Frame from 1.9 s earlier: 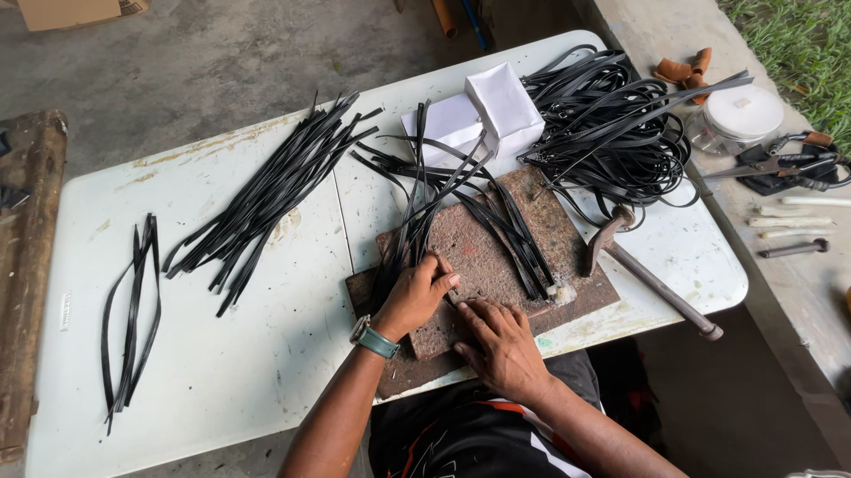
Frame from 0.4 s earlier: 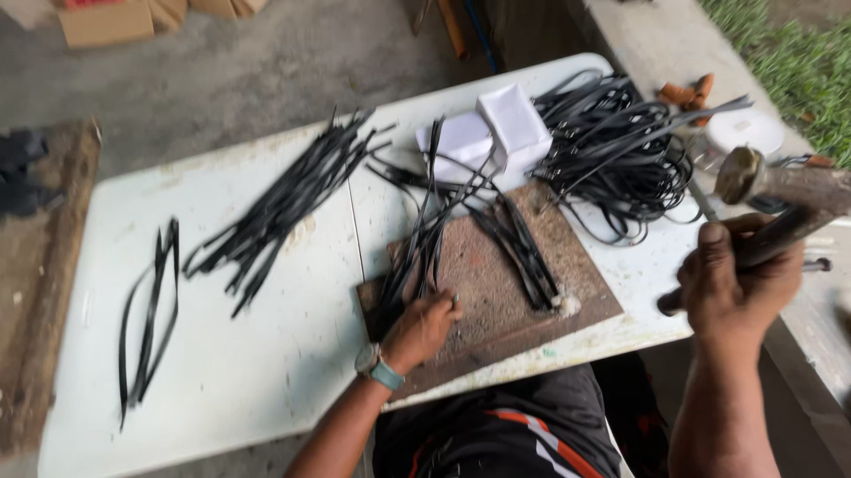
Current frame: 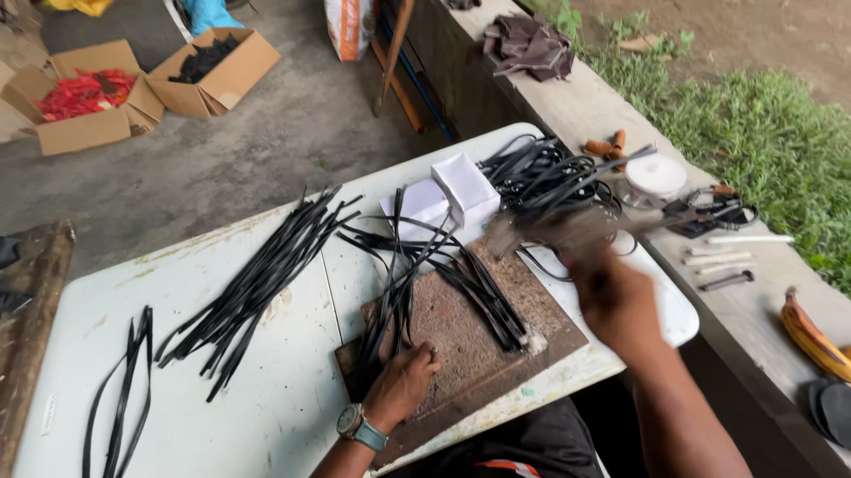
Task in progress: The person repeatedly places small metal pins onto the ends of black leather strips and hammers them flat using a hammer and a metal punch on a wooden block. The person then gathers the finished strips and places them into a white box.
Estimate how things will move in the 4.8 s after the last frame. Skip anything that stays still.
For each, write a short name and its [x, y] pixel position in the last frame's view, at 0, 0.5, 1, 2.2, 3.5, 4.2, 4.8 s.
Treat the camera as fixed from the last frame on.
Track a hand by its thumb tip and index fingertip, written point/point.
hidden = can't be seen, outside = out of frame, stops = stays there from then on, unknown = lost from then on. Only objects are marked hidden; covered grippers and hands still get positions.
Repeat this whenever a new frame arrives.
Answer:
metal claw hammer: [574, 242] [576, 275] [601, 309] [600, 305] [625, 329] stops
thin metal punch: [428, 353] [415, 361] [396, 352] [479, 324] [432, 322] [414, 337] [468, 333]
left hand: [434, 367]/[431, 354] [426, 364]/[419, 366] [406, 361]/[394, 360] [491, 327]/[479, 326] [443, 334]/[437, 330] [427, 333]/[415, 336] [478, 334]/[470, 331]
right hand: [577, 271]/[585, 270] [585, 303]/[591, 286] [605, 323]/[602, 298] [606, 321]/[611, 305] [628, 340]/[625, 319] [486, 339]/[485, 338] [598, 330]/[609, 298]

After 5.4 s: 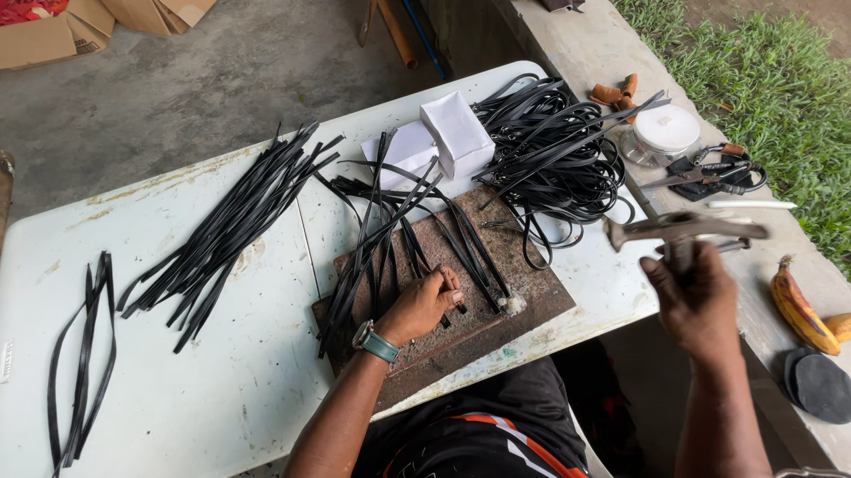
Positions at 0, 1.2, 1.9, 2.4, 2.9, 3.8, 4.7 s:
metal claw hammer: [681, 242] [630, 213] [640, 229] [665, 217] [479, 262] [630, 210] [765, 209]
thin metal punch: [452, 292] [487, 281] [445, 284] [450, 288] [450, 293] [472, 263] [479, 268]
left hand: [462, 291]/[454, 293] [493, 284]/[483, 282] [459, 289]/[451, 289] [460, 290]/[454, 290] [460, 298]/[456, 298] [486, 267]/[477, 268] [487, 274]/[477, 273]
right hand: [648, 262]/[663, 256] [610, 234]/[628, 211] [620, 252]/[636, 224] [628, 224]/[646, 210] [530, 247]/[520, 237] [618, 224]/[614, 193] [752, 204]/[739, 189]

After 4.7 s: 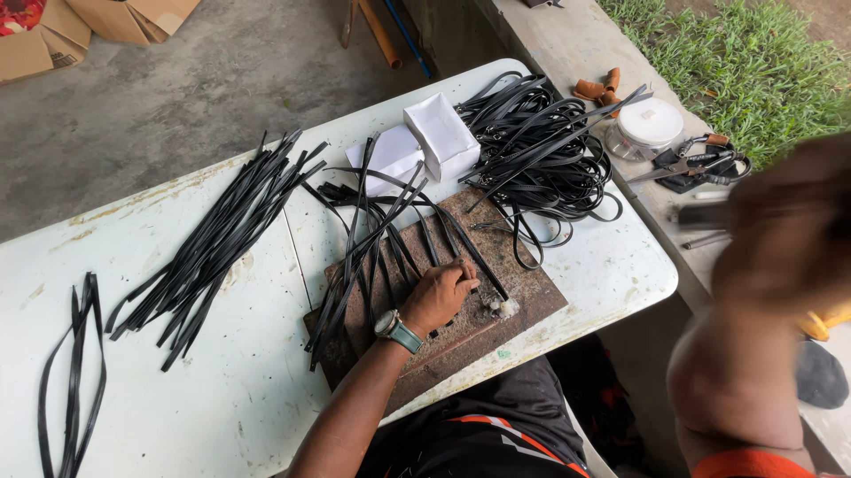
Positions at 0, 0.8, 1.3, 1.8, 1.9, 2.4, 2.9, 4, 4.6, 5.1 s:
metal claw hammer: [745, 212] [612, 280] [604, 290] [604, 290] [604, 290] [604, 290] [600, 287] [610, 219] [526, 267] [616, 284]
thin metal punch: [468, 274] [423, 253] [439, 245] [422, 236] [411, 241] [420, 248] [464, 269] [473, 285] stops
bunch of black leather strips: [383, 236] [374, 246] stops
left hand: [477, 279]/[467, 279] [443, 257]/[436, 263] [453, 250]/[447, 253] [436, 241]/[438, 245] [425, 245]/[424, 250] [434, 259]/[432, 262] [476, 276]/[468, 275] [480, 289]/[474, 288] [475, 293]/[470, 286] [478, 295]/[467, 292]
right hand: [732, 206]/[719, 190] [601, 284]/[604, 266] [571, 303]/[572, 270] [449, 323]/[449, 290] [447, 324]/[447, 291] [471, 308]/[470, 279] [593, 290]/[595, 274] [597, 238]/[606, 235] [543, 278]/[534, 259] [603, 290]/[602, 268]

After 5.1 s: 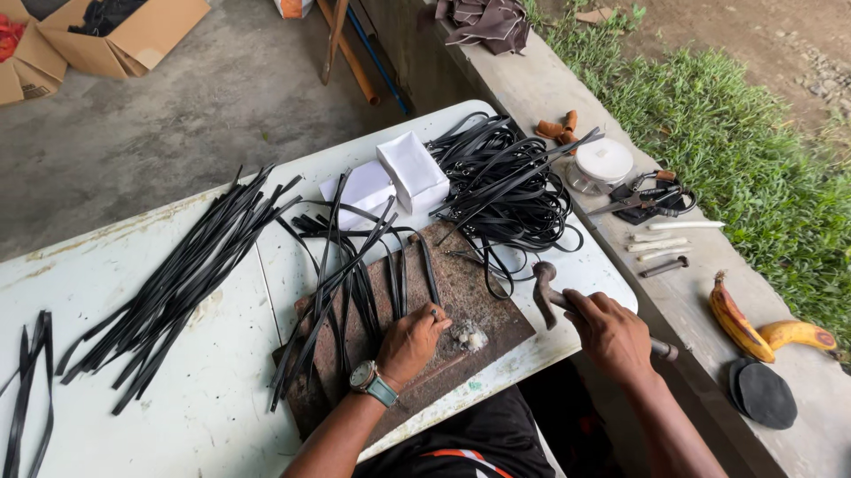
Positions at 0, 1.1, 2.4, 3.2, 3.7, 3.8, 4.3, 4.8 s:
thin metal punch: [439, 316] [431, 309] [243, 428] [247, 389] [302, 302] stops
dark metal bolt: [664, 267] hidden [249, 346] [257, 357] stops
bunch of black leather strips: [343, 276] [343, 276] [343, 276] [386, 271] [394, 268] [394, 272] [379, 276] [424, 283]
left hand: [448, 322]/[437, 319] [442, 309]/[431, 310] [274, 418]/[275, 419] [279, 390]/[255, 375] [360, 328]/[335, 311] [360, 332]/[339, 313] [376, 341]/[353, 318] [354, 319]/[337, 305]
right hand: [567, 315]/[566, 294] [665, 277]/[651, 266] [262, 372]/[251, 364] [379, 244]/[370, 234] [402, 240]/[428, 246] [384, 247]/[426, 261] [387, 282]/[381, 255] [404, 221]/[375, 180]

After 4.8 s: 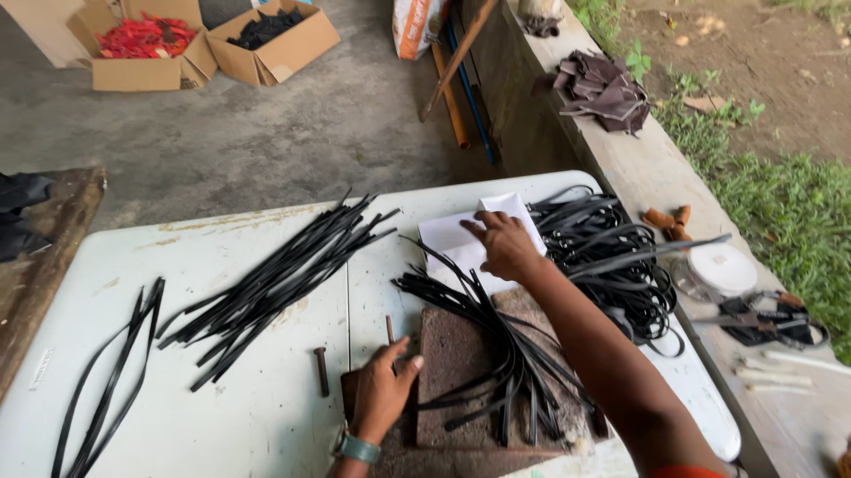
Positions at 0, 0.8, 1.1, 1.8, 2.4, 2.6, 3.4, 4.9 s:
white lidded box of rivets: [456, 244] [442, 235] [409, 241] [374, 262] [473, 236] [595, 282] [672, 356] [648, 344]
clear plastic bag of rivet caps: hidden [441, 237] [408, 244] [371, 270] [474, 247] [595, 293] [669, 367] [649, 356]
left hand: [419, 359]/[403, 339] [410, 370]/[398, 357] [395, 372]/[385, 360] [342, 273]/[344, 282] [432, 232]/[430, 245] [553, 261]/[547, 272] [634, 337]/[625, 342] [615, 329]/[604, 333]
right hand: [485, 270]/[466, 224] [428, 189]/[433, 186] [398, 197]/[401, 192] [382, 239]/[395, 247] [517, 219]/[509, 228] [652, 273]/[638, 277] [722, 359]/[709, 357] [668, 356]/[667, 356]

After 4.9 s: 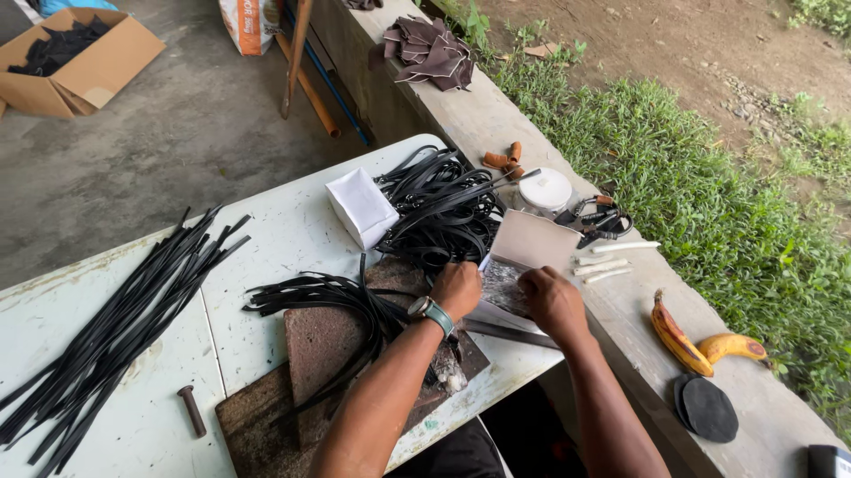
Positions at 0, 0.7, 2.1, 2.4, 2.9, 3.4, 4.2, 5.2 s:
white lidded box of rivets: [516, 276] [494, 254] [325, 373] [269, 335] [205, 344] [223, 345] stops
clear plastic bag of rivet caps: [507, 285] [510, 235] [503, 296] [506, 297] [505, 305] [513, 297] stops
bunch of black leather strips: [366, 308] [366, 308] [366, 308] [366, 308] [366, 308] [366, 308] [376, 308] [383, 307]
left hand: [482, 270]/[475, 278] [447, 245]/[440, 257] [295, 332]/[294, 331] [216, 333]/[220, 334] [172, 375]/[182, 388] [187, 380]/[193, 395] [350, 290]/[344, 287] [390, 207]/[369, 181]
right hand: [523, 281]/[523, 281] [543, 225]/[547, 222] [523, 301]/[525, 295] [525, 303]/[532, 295] [521, 307]/[528, 297] [483, 269]/[488, 255] [409, 311]/[397, 256] [483, 231]/[492, 183]

